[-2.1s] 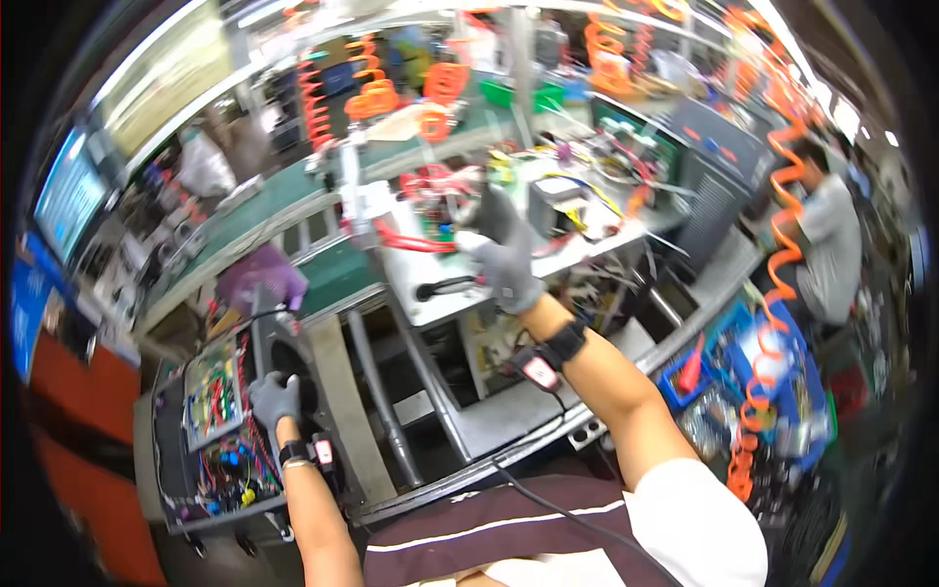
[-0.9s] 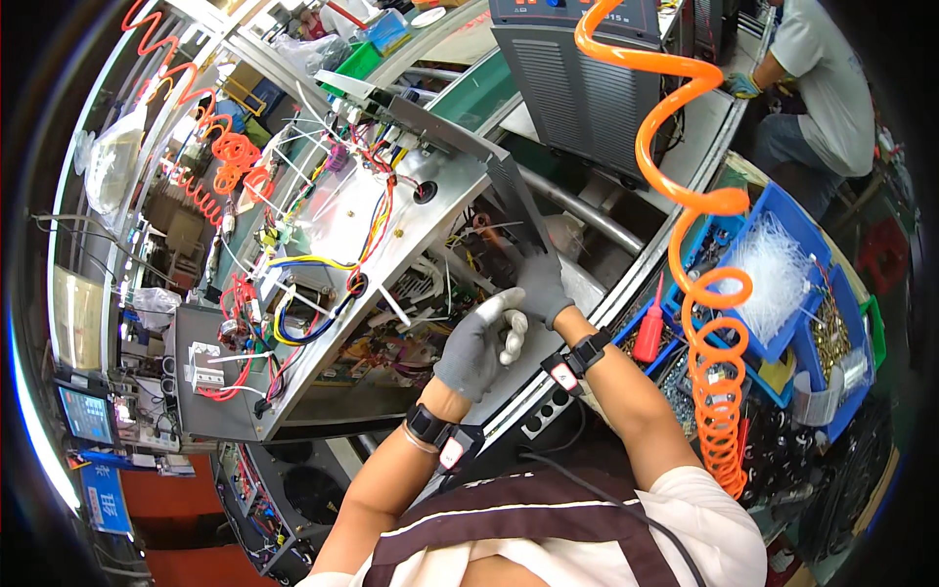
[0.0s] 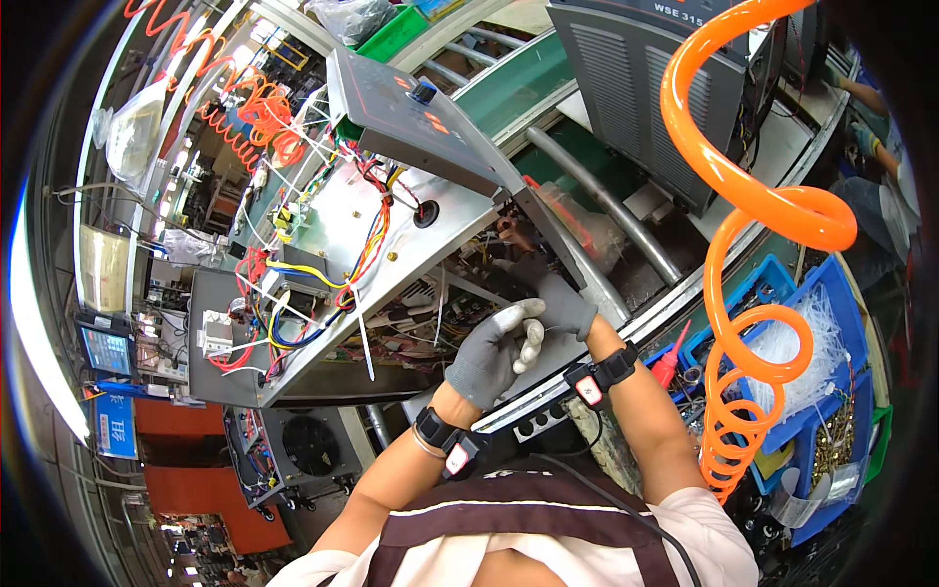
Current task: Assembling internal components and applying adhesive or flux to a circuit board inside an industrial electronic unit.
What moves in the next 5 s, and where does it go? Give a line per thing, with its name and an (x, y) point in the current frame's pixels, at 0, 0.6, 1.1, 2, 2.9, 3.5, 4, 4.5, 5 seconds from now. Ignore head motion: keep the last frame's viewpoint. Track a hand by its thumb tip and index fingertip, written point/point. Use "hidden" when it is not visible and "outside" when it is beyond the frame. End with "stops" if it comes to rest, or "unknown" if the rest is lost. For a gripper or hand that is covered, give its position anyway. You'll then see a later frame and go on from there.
black-handled cutting pliers: hidden (513, 267) (502, 269) (477, 273) (544, 311) (489, 332) (432, 326) (440, 314) (572, 367)
bunch of white cable tie offcuts: hidden hidden hidden hidden (452, 365) (419, 352) (406, 334) (408, 334) (437, 377)
left hand: (513, 309)/(539, 307) (504, 305)/(534, 304) (476, 250)/(500, 251) (440, 275)/(469, 280) (474, 369)/(475, 395) (402, 317)/(418, 302) (397, 309)/(409, 307) (400, 309)/(408, 312) (451, 381)/(472, 391)
right hand: (512, 314)/(498, 263) (512, 307)/(497, 264) (505, 307)/(509, 278) (477, 287)/(480, 235) (528, 337)/(545, 300) (493, 348)/(491, 304) (452, 339)/(421, 293) (458, 323)/(425, 285) (559, 374)/(563, 353)

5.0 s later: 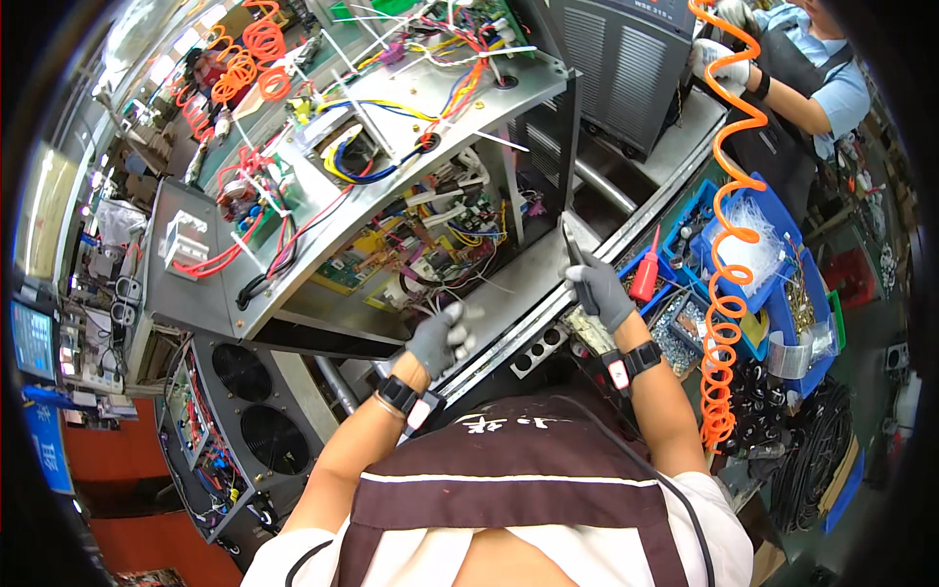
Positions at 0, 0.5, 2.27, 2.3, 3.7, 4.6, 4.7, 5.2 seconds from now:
black-handled cutting pliers: (578, 267) (532, 274) (498, 256) (506, 260) (506, 300) (479, 309) (479, 307) (487, 301)
bunch of white cable tie offcuts: (437, 305) (463, 284) (444, 266) (449, 272) (482, 298) (442, 328) (444, 311) (449, 301)
left hand: (455, 306)/(477, 316) (468, 269)/(492, 267) (458, 260)/(467, 272) (462, 264)/(471, 278) (487, 289)/(495, 288) (447, 318)/(463, 332) (454, 301)/(465, 319) (467, 297)/(480, 300)
right hand: (571, 271)/(563, 260) (538, 296)/(538, 251) (510, 270)/(497, 233) (517, 275)/(505, 237) (516, 311)/(510, 280) (486, 323)/(484, 289) (483, 321)/(480, 287) (474, 330)/(474, 306)

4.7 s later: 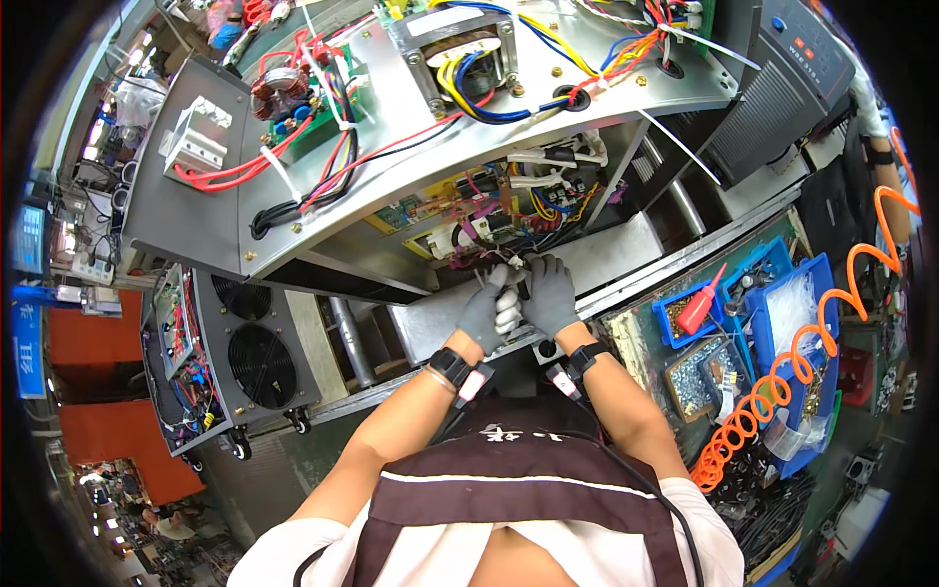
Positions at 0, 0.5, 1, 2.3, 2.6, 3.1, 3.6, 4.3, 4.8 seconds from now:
black-handled cutting pliers: (522, 279) (528, 272) (540, 277) (400, 212) (375, 202) (436, 171) (409, 161) (549, 205) (587, 156)
bunch of white cable tie offcuts: (487, 276) (496, 265) (474, 288) (326, 134) (299, 138) (277, 105) (348, 60) (324, 37) (547, 38)
left hand: (501, 268)/(508, 291) (517, 267)/(530, 276) (477, 280)/(482, 293) (302, 177)/(297, 128) (290, 169)/(288, 148) (281, 150)/(275, 109) (340, 90)/(329, 63) (337, 66)/(360, 59) (557, 56)/(538, 43)
right hand: (521, 295)/(530, 259) (506, 298)/(513, 273) (527, 301)/(542, 280) (442, 239)/(423, 158) (414, 221)/(404, 151) (473, 218)/(452, 121) (442, 202)/(455, 96) (560, 252)/(570, 173) (599, 202)/(622, 139)

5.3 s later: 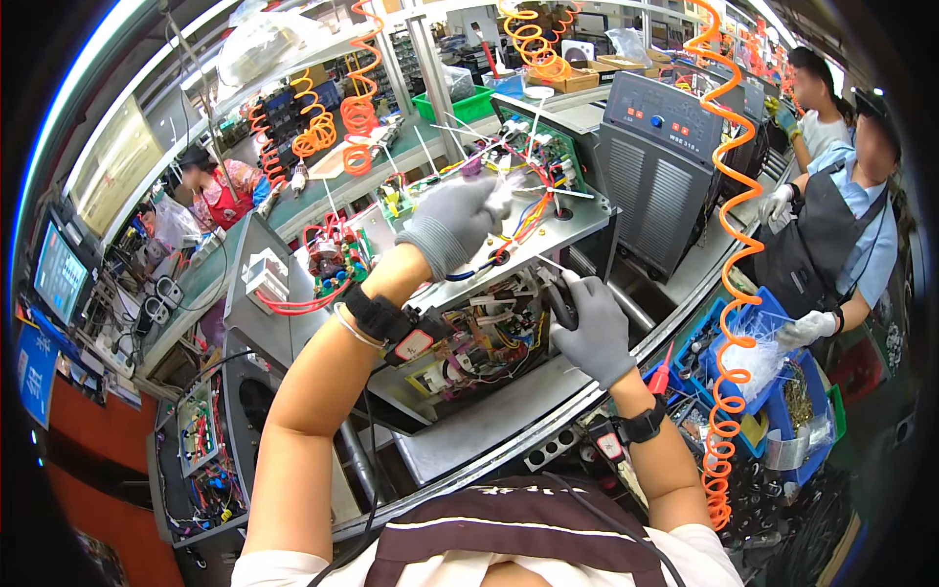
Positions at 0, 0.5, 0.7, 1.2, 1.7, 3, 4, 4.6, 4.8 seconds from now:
black-handled cutting pliers: (560, 301) (541, 280) (539, 279) (584, 255) (569, 225) (549, 193) (515, 131) (506, 137) hidden
bunch of white cable tie offcuts: (514, 188) (537, 209) (546, 208) (550, 148) (572, 171) (549, 115) (485, 129) (479, 137) (475, 165)
left hand: (495, 213)/(498, 208) (511, 212)/(522, 204) (512, 213)/(522, 206) (532, 160)/(533, 151) (548, 174)/(546, 179) (551, 131)/(544, 149) (493, 148)/(485, 162) (479, 159)/(468, 172) (476, 181)/(466, 195)
right hand: (555, 328)/(569, 275) (544, 310)/(563, 250) (538, 306)/(555, 249) (583, 278)/(602, 229) (574, 250)/(590, 195) (558, 224)/(570, 179) (544, 143)/(539, 128) (536, 142)/(527, 133) (513, 154)/(515, 149)

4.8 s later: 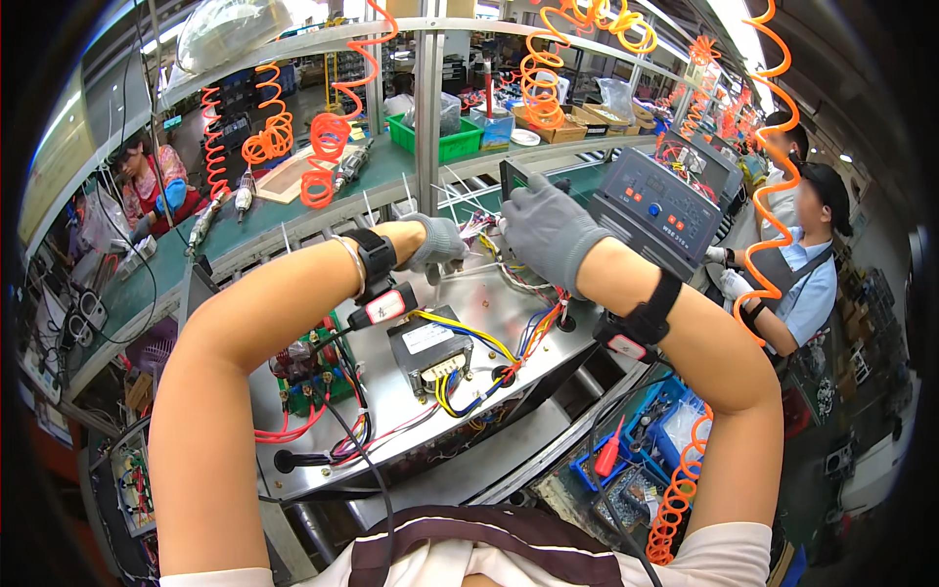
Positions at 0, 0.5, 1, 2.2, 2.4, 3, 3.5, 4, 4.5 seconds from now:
bunch of white cable tie offcuts: (467, 235) (478, 232) (480, 223) (476, 171) (477, 169) (488, 183) (482, 182) (479, 188) (456, 188)
left hand: (465, 254)/(451, 268) (476, 255)/(472, 263) (483, 247)/(485, 258) (489, 188)/(486, 203) (488, 187)/(487, 203) (474, 201)/(466, 203) (475, 203)/(469, 207) (465, 206)/(459, 204) (434, 225)/(430, 219)
right hand: (526, 244)/(526, 236) (514, 251)/(513, 241) (528, 238)/(520, 223) (555, 204)/(532, 180) (549, 207)/(535, 189) (523, 186)/(522, 178) (508, 195)/(509, 185) (505, 202)/(505, 198) (503, 219)/(496, 199)

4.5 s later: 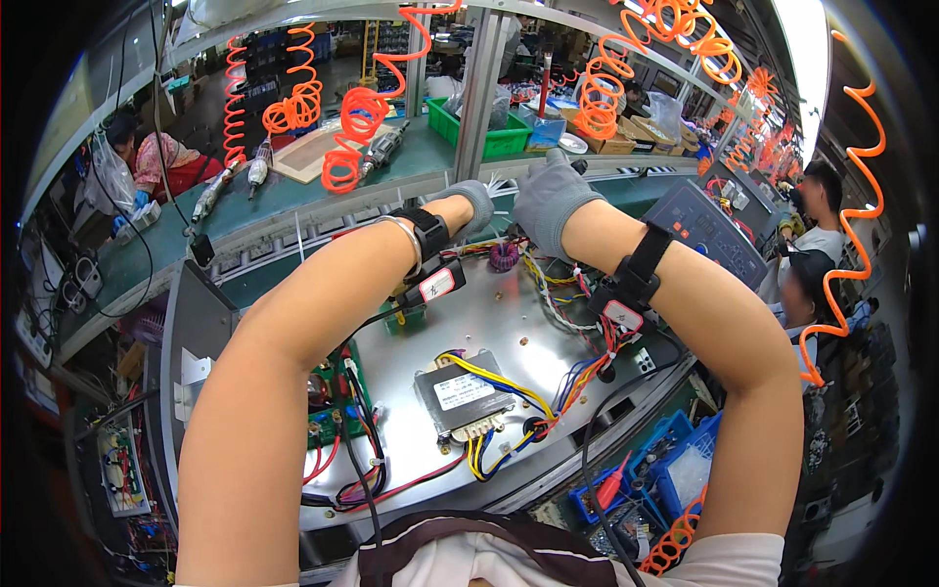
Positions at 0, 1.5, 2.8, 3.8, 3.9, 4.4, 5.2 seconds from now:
black-handled cutting pliers: hidden hidden (447, 253) (345, 261) (340, 264) (342, 269) (490, 391)
bunch of white cable tie offcuts: (496, 189) hidden (435, 232) (326, 252) (323, 256) (331, 253) hidden
left hand: (466, 227)/(463, 219) (498, 259)/(483, 245) (421, 248)/(400, 241) (303, 262)/(294, 263) (295, 273)/(288, 275) (302, 270)/(293, 267) unknown
right hand: (553, 241)/(547, 216) (506, 256)/(504, 224) (467, 276)/(468, 251) (378, 270)/(378, 248) (372, 277)/(368, 254) (369, 286)/(368, 266) (549, 390)/(550, 350)

